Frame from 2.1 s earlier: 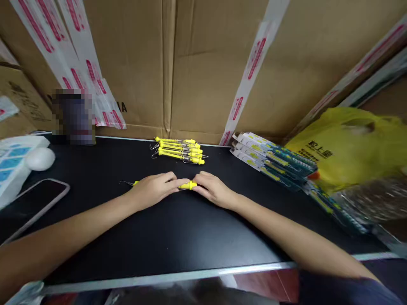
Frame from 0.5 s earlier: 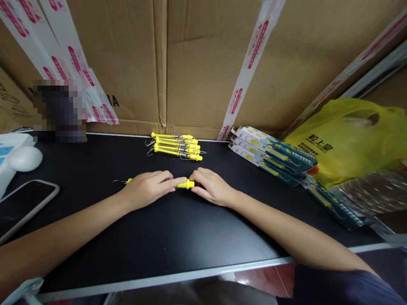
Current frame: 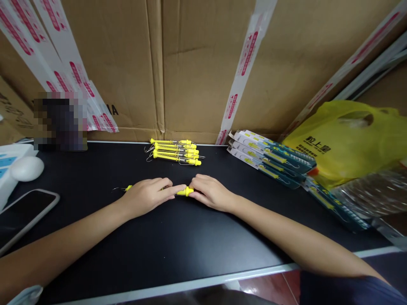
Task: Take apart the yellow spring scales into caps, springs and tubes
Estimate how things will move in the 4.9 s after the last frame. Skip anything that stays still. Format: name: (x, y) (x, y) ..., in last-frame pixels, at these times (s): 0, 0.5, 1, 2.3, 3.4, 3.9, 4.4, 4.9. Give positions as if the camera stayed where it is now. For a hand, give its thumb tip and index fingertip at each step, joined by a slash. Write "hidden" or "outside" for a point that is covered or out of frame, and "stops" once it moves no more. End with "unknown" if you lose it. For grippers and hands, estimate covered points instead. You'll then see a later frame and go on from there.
right hand: (189, 195)/(192, 195) (189, 195)/(192, 192) (188, 196)/(192, 192) (189, 195)/(189, 187) (188, 198)/(189, 188) (189, 194)/(191, 187) (189, 196)/(192, 189) (189, 196)/(189, 185)

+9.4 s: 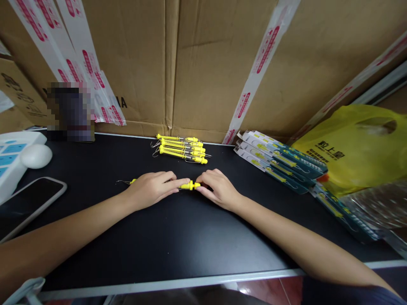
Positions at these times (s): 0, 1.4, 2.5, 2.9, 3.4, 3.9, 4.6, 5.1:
yellow spring scale rod with spring and hook: (163, 184) (163, 184) (161, 179) (164, 180) (169, 182) stops
small yellow adjusting nut: (198, 186) (199, 187) (201, 173) stops
yellow cylindrical end cap: (188, 186) (187, 186) (185, 177) (191, 172) (198, 172) (198, 173) (199, 181) (197, 185)
bent metal wire hanger: hidden hidden hidden hidden (197, 179) (198, 181) (202, 191) (200, 194)
left hand: (175, 190)/(189, 181) (175, 190)/(188, 181) (175, 183)/(183, 170) (179, 181)/(188, 165) (186, 180)/(194, 165) (186, 181)/(192, 167) (190, 187)/(192, 176) (193, 191)/(188, 184)
right hand: (196, 190)/(198, 186) (198, 190)/(200, 187) (197, 185)/(195, 192) (189, 187)/(185, 182) (197, 182)/(195, 187) (198, 185)/(198, 188) (202, 183)/(196, 178) (201, 185)/(192, 181)

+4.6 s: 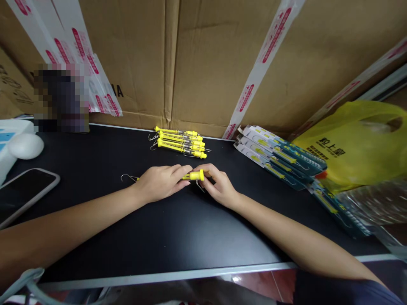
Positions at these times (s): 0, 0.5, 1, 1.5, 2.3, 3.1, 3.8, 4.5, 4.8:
yellow spring scale rod with spring and hook: (169, 178) (166, 179) (164, 179) (162, 180) (163, 181) (163, 183) (158, 185) (159, 181) (158, 180)
yellow cylindrical end cap: (197, 175) (195, 180) (192, 180) (191, 184) (191, 184) (190, 195) stops
bent metal wire hanger: (200, 186) (199, 188) (199, 189) (198, 190) (198, 190) (198, 194) (199, 175) (197, 175) (196, 170)
clear plastic tube: hidden hidden hidden hidden hidden hidden (191, 192) (191, 185) (190, 184)
left hand: (188, 181)/(190, 170) (191, 186)/(186, 178) (190, 188)/(183, 178) (187, 189)/(182, 181) (188, 189)/(183, 182) (191, 199)/(181, 187) (196, 202)/(186, 192) (191, 192)/(183, 182) (190, 191)/(181, 183)
right hand: (200, 178)/(194, 173) (199, 179)/(190, 175) (197, 179)/(187, 178) (196, 183)/(187, 182) (196, 181)/(189, 182) (196, 188)/(189, 186) (198, 167)/(197, 169) (198, 171)/(196, 170) (203, 167)/(201, 164)

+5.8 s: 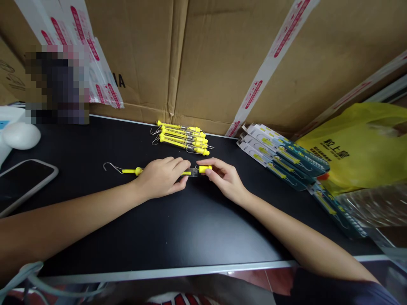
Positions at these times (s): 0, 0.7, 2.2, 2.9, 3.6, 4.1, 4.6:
yellow spring scale rod with spring and hook: (158, 172) (161, 172) (183, 170) (179, 158) stops
clear plastic tube: (189, 173) (191, 173) (193, 171) (188, 158) (188, 158) (188, 159) (190, 161)
left hand: (184, 175)/(186, 169) (186, 175)/(186, 169) (179, 171)/(181, 164) (174, 161)/(174, 156) (175, 161)/(175, 157) stops
right hand: (205, 170)/(199, 164) (206, 170)/(204, 165) (199, 178)/(197, 168) (209, 166)/(210, 166) (201, 170)/(198, 167) (203, 169)/(204, 166) (201, 172)/(205, 154)

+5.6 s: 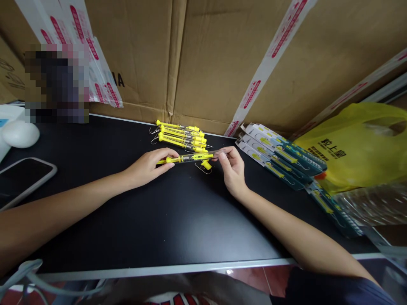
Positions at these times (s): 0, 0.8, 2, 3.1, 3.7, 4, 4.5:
yellow spring scale rod with spring and hook: (181, 159) (181, 160) (176, 160) (176, 165) (184, 167) (183, 171) (182, 179)
clear plastic tube: (200, 157) (209, 154) (226, 147) (230, 149) stops
left hand: (174, 165)/(179, 159) (173, 164)/(177, 155) (173, 162)/(175, 161) (176, 167)/(179, 165) (174, 169)/(176, 167) (178, 178)/(184, 166) (181, 182)/(183, 180)
right hand: (221, 154)/(220, 156) (220, 150)/(222, 146) (231, 151)/(226, 142) (205, 168)/(201, 154) (200, 174)/(198, 176) (198, 177)/(194, 177) (195, 183)/(191, 185)

